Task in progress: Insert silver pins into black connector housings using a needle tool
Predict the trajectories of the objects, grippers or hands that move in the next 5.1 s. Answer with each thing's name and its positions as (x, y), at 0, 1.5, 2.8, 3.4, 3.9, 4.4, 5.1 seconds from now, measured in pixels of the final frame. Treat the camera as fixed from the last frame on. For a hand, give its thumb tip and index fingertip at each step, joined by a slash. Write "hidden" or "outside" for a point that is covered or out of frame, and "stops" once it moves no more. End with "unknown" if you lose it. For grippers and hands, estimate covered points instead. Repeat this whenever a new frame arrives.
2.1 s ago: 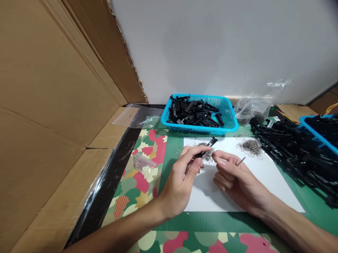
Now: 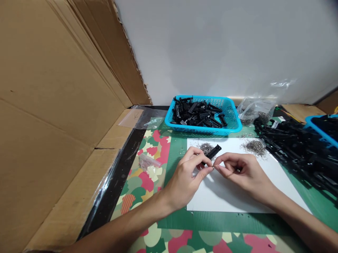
black connector housing: (211, 154) (222, 158) (216, 174) (217, 174) (218, 175) (218, 175) (215, 165)
thin metal needle tool: hidden (239, 191) (232, 157) (235, 151) (226, 161) (226, 164) (258, 139)
left hand: (211, 167)/(214, 168) (220, 167)/(220, 157) (213, 177)/(214, 177) (214, 176)/(215, 177) (217, 176)/(215, 179) (217, 175)/(216, 179) (215, 174)/(211, 172)
right hand: (217, 165)/(215, 170) (222, 168)/(218, 175) (233, 145)/(225, 160) (227, 157)/(227, 158) (220, 170)/(220, 173) (223, 171)/(220, 175) (255, 132)/(252, 142)

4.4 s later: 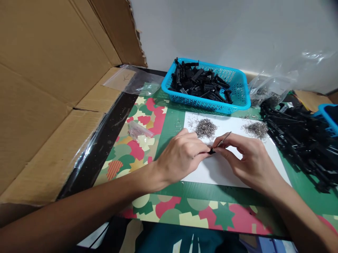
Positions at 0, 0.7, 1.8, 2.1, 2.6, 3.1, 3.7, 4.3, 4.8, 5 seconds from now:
black connector housing: (211, 151) (210, 140) (206, 144) (207, 144) (207, 146) (214, 138) (212, 134) (208, 126) (201, 117) (204, 121)
thin metal needle tool: (222, 141) (265, 117) hidden hidden hidden hidden (251, 132) (226, 137) (233, 139) (235, 139)
left hand: (209, 151)/(208, 155) (209, 149)/(205, 147) (206, 151)/(211, 150) (205, 151)/(213, 147) (207, 152)/(214, 150) (206, 151)/(211, 153) (205, 149)/(219, 148) (210, 141)/(211, 147) (202, 132)/(207, 137) (206, 135)/(209, 140)
right hand: (217, 148)/(214, 151) (266, 108)/(256, 121) (242, 134)/(234, 134) (245, 130)/(238, 131) (245, 135)/(240, 138) (243, 134)/(240, 137) (235, 135)/(234, 141) (215, 137)/(212, 144) (201, 159)/(202, 158) (204, 157)/(206, 162)

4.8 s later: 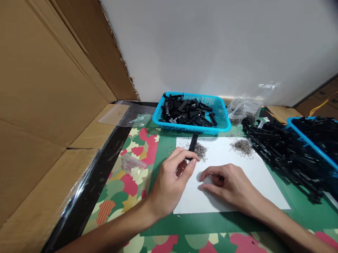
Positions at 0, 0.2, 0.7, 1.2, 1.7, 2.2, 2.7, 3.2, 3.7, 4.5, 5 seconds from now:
black connector housing: (192, 146) (195, 149) (205, 160) (203, 157) (205, 166) (209, 172) stops
thin metal needle tool: (223, 163) (225, 164) (232, 165) (233, 164) (234, 164) (235, 164) (235, 163) (233, 159) (230, 154) (232, 154) (243, 138)
tiny silver pin: hidden hidden (207, 177) (207, 173) (218, 163) hidden hidden hidden hidden hidden hidden
left hand: (195, 160)/(200, 164) (198, 163)/(202, 167) (206, 175)/(208, 181) (206, 171)/(206, 178) (203, 173)/(207, 158) (208, 181)/(215, 175) (207, 180)/(216, 173) (208, 179)/(215, 171) (209, 179)/(215, 171) (208, 178)/(214, 169) (207, 178)/(214, 168)
right hand: (199, 186)/(200, 183) (201, 184)/(204, 189) (208, 174)/(209, 179) (207, 173)/(209, 178) (218, 164)/(223, 171) (217, 167)/(221, 172) (216, 165)/(222, 175) (235, 147)/(225, 161) (227, 146)/(226, 156) (224, 159)/(224, 155) (234, 148)/(230, 138)

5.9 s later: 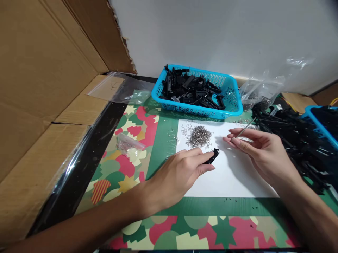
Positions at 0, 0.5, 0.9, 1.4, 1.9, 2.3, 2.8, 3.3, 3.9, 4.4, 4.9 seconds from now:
black connector housing: (212, 157) (214, 157) (214, 159) (215, 160) (215, 161) (215, 161) (215, 161) (215, 159) (211, 157) (214, 156) (211, 150)
thin metal needle tool: (242, 131) (233, 144) (231, 148) (232, 152) (234, 151) (241, 154) (239, 150) (240, 146) (240, 133) (231, 140) (236, 148)
left hand: (213, 167)/(217, 155) (214, 168)/(218, 161) (213, 169)/(217, 165) (209, 170)/(217, 165) (216, 176)/(217, 166) (215, 175)/(217, 167) (213, 172)/(217, 170) (213, 169)/(218, 163) (210, 165)/(219, 157) (206, 161)/(220, 155) (203, 159)/(217, 146)
right hand: (232, 140)/(231, 133) (221, 151)/(226, 151) (220, 153)/(224, 151) (220, 155)/(225, 153) (222, 156)/(227, 154) (223, 157)/(227, 156) (221, 156)/(228, 159) (220, 151)/(228, 154) (233, 133)/(230, 142) (226, 140)/(217, 146) (226, 152)/(217, 160)

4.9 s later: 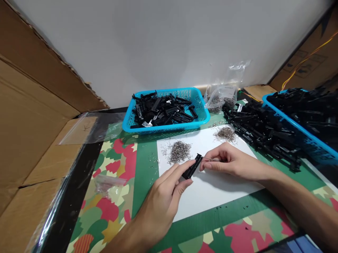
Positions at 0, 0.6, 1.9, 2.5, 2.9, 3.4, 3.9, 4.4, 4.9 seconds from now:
black connector housing: hidden hidden hidden hidden hidden (202, 170) (191, 181) (197, 179) (193, 176)
thin metal needle tool: (212, 160) (209, 155) (249, 101) (238, 116) (229, 129) (214, 151) (214, 131) hidden hidden
left hand: (187, 178)/(196, 162) (188, 179)/(198, 159) (181, 178)/(192, 165) (179, 184)/(193, 186) (178, 181)/(191, 184) (183, 177)/(185, 157) (190, 181)/(193, 175) (196, 194)/(204, 190) (194, 189)/(201, 185)
right hand: (202, 168)/(200, 175) (204, 163)/(204, 173) (259, 109)/(259, 110) (186, 114)/(188, 107) (181, 109)/(183, 102) (201, 175)/(202, 168) (199, 137)/(199, 150) (194, 145)/(193, 146) (194, 143)/(195, 147)

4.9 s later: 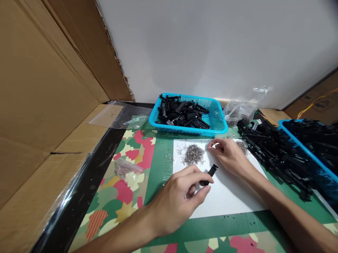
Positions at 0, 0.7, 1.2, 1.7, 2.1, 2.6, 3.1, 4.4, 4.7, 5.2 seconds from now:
black connector housing: (209, 176) (196, 159) (198, 161) (200, 158) (198, 157) (204, 162) (205, 161) (208, 172) stops
thin metal needle tool: hidden (211, 160) (216, 182) (221, 179) (220, 184) (217, 190) (220, 186) (226, 140) (226, 147) (216, 153)
left hand: (208, 187)/(215, 186) (199, 166)/(201, 170) (199, 164)/(199, 174) (198, 163)/(201, 168) (204, 170)/(197, 153) (203, 174)/(207, 159) (204, 171)/(205, 160) (200, 177)/(200, 172) (200, 178)/(202, 175) (200, 179)/(203, 176)
right hand: (209, 147)/(208, 151) (201, 166)/(203, 169) (212, 168)/(203, 173) (211, 171)/(208, 175) (210, 174)/(211, 182) (210, 175)/(209, 184) (212, 171)/(206, 173) (225, 144)/(222, 153) (225, 143)/(221, 148) (210, 165)/(209, 157)

